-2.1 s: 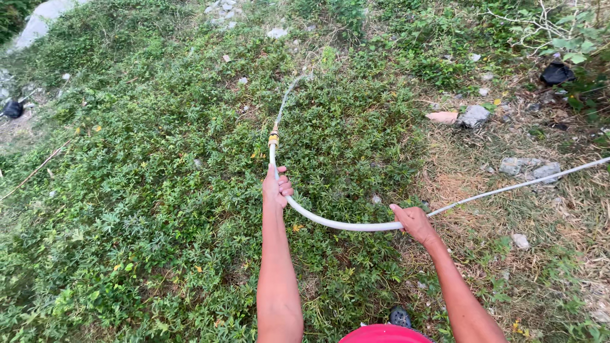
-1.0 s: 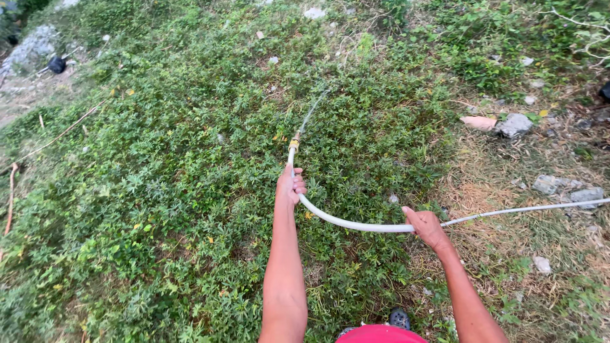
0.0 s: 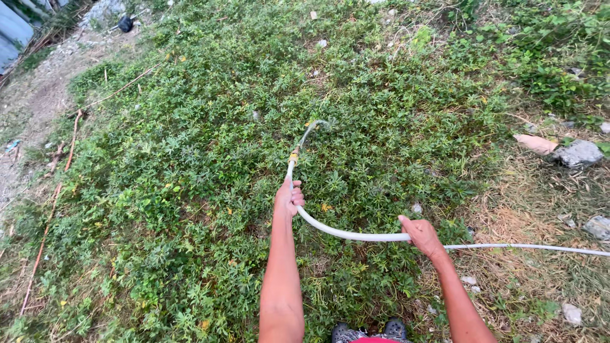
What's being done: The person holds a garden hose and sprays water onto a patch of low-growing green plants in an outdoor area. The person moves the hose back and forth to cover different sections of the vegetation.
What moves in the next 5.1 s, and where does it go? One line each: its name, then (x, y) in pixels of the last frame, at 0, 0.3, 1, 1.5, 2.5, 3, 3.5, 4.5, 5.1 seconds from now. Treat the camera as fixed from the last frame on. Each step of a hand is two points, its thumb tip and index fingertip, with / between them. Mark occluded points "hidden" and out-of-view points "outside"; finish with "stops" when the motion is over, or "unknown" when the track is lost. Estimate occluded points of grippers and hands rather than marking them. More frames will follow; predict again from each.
white garden hose with yellow nozzle: (349, 235) (361, 227) (374, 206) (375, 204) (365, 224) (360, 219) (356, 218) (341, 215) (338, 219)
left hand: (286, 176)/(297, 183) (298, 159)/(310, 166) (310, 131)/(323, 138) (308, 132)/(322, 138) (300, 171)/(311, 176) (290, 159)/(303, 164) (283, 161)/(296, 165) (260, 167)/(273, 168) (260, 168)/(273, 172)
right hand: (402, 218)/(406, 238) (418, 216)/(420, 236) (434, 200)/(433, 220) (432, 196)/(432, 217) (418, 207)/(421, 227) (412, 205)/(415, 225) (409, 203)/(411, 224) (392, 199)/(397, 219) (390, 201)/(395, 221)

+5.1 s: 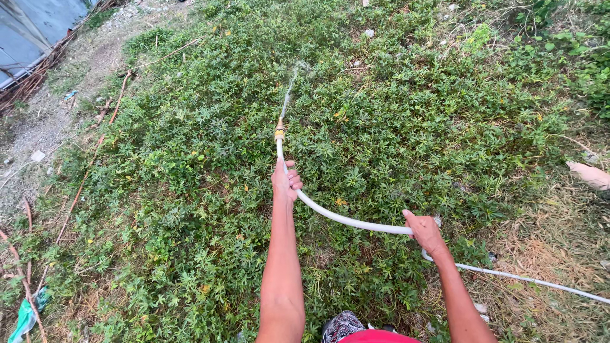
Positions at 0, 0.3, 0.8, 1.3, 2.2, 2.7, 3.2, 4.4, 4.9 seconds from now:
white garden hose with yellow nozzle: (349, 222) (347, 228) (348, 234) (323, 250) (270, 275) (259, 272) (255, 277) (252, 287) (248, 292)
left hand: (279, 159)/(291, 164) (278, 169)/(290, 173) (277, 178)/(290, 182) (232, 210)/(246, 209) (160, 257)/(177, 250) (138, 264)/(157, 255) (123, 273)/(144, 264) (120, 307)/(141, 294) (118, 317)/(138, 305)
right hand: (406, 212)/(409, 234) (402, 216)/(404, 237) (403, 218)/(409, 239) (370, 227)/(381, 245) (317, 242)/(331, 259) (305, 236)/(319, 253) (298, 237)/(311, 253) (292, 240)/(306, 254) (288, 244)/(303, 257)

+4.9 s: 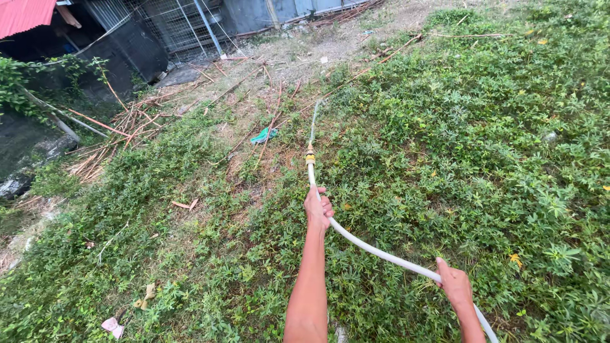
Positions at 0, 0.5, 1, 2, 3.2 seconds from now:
white garden hose with yellow nozzle: (379, 253) (395, 249) (408, 245) (400, 241) (386, 226)
left hand: (311, 186)/(323, 190) (331, 170)/(343, 175) (347, 164)/(359, 169) (331, 170)/(342, 173) (317, 153)/(328, 155)
right hand: (438, 258)/(437, 279) (453, 259)/(451, 281) (468, 261)/(463, 281) (457, 253)/(454, 276) (439, 241)/(437, 265)

